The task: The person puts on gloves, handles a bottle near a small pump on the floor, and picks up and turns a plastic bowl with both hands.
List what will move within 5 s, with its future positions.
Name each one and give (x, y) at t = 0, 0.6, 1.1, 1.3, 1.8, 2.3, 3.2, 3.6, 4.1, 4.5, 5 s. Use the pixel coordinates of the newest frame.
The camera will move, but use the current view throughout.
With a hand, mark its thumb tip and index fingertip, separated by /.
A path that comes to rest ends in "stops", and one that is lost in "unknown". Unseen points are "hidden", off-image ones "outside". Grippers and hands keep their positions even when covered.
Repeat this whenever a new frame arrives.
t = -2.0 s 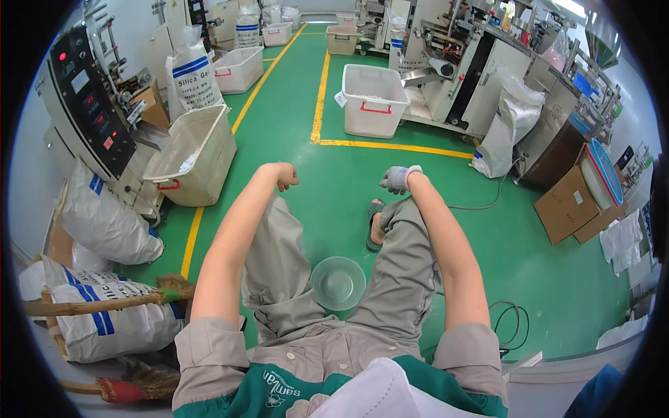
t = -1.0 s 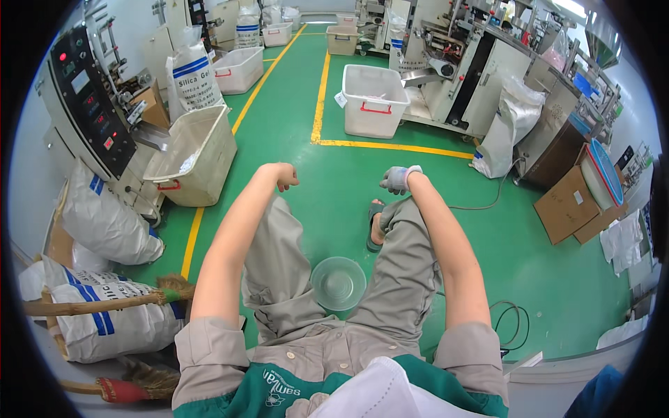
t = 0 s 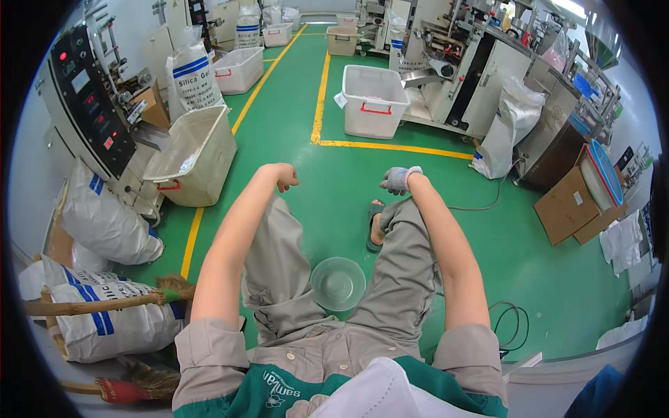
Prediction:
clear plastic bowl: (338, 284) (338, 284) (338, 284) (338, 284) (338, 284) (338, 284) (400, 285) (432, 283) (453, 310) stops
clear plastic bottle with blue cap: hidden hidden hidden hidden hidden hidden (405, 310) (405, 310) (406, 312) (409, 310) (447, 312)
left hand: (296, 185)/(291, 183) (296, 185)/(291, 183) (296, 185)/(291, 183) (296, 185)/(291, 183) (297, 184)/(293, 184) (299, 187)/(295, 187) (319, 188)/(312, 186) stops
right hand: (382, 187)/(389, 189) (381, 186)/(389, 191) (383, 188)/(390, 189) (383, 187)/(389, 189) (419, 186)/(424, 184) (379, 292)/(384, 293) (361, 299)/(366, 303) (426, 311)/(421, 315) (390, 321)/(407, 319) (389, 323)/(404, 319) (441, 319)/(448, 319)

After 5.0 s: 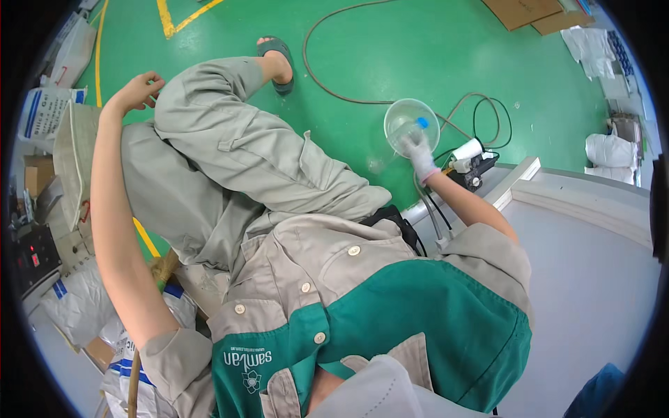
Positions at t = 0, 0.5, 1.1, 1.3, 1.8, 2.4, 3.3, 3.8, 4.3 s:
clear plastic bottle with blue cap: (400, 142) (434, 134) (381, 166) (388, 189) (395, 178) (395, 174) (399, 175) (397, 176) (393, 169)
right hand: (403, 138)/(412, 133) (445, 122)/(449, 132) (383, 172)/(389, 148) (393, 200)/(378, 180) (406, 195)/(387, 178) (399, 186)/(387, 164) (410, 184)/(408, 170) (410, 188)/(408, 172) (403, 168)/(403, 155)

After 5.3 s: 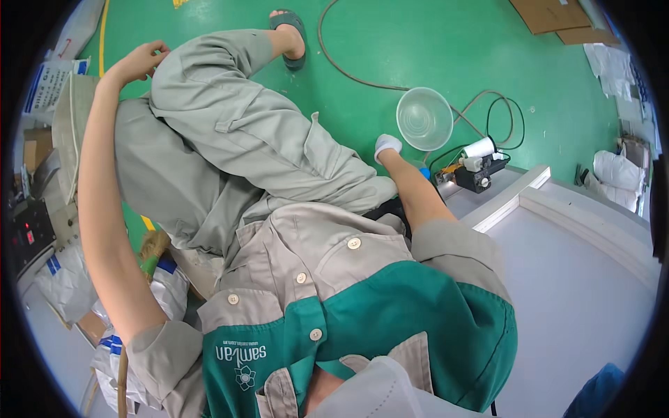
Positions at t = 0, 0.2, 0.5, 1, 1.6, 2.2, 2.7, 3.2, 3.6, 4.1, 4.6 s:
right hand: (382, 150)/(382, 149) (380, 147)/(380, 147) (366, 134)/(368, 134) (393, 105)/(390, 106) (385, 158)/(385, 156) (369, 144)/(370, 141) (360, 117)/(359, 111) (361, 118)/(361, 102) (361, 109)/(362, 103) (359, 120)/(359, 119) (362, 130)/(362, 130)

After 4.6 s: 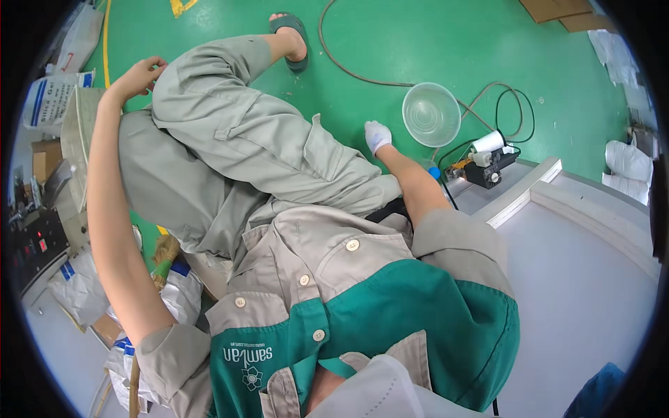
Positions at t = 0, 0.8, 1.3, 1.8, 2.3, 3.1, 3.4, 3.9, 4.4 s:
left hand: (167, 66)/(164, 73) (167, 66)/(163, 72) (168, 64)/(166, 69) (162, 75)/(159, 80) (171, 63)/(167, 69) (174, 63)/(172, 65) (172, 67)/(172, 67) (204, 46)/(201, 47) (216, 22)/(209, 25)
right hand: (370, 129)/(370, 129) (363, 123)/(365, 124) (389, 109)/(386, 113) (383, 147)/(386, 145) (393, 132)/(395, 132) (353, 57)/(346, 61) outside (126, 65)/(141, 64) (151, 38)/(167, 44)

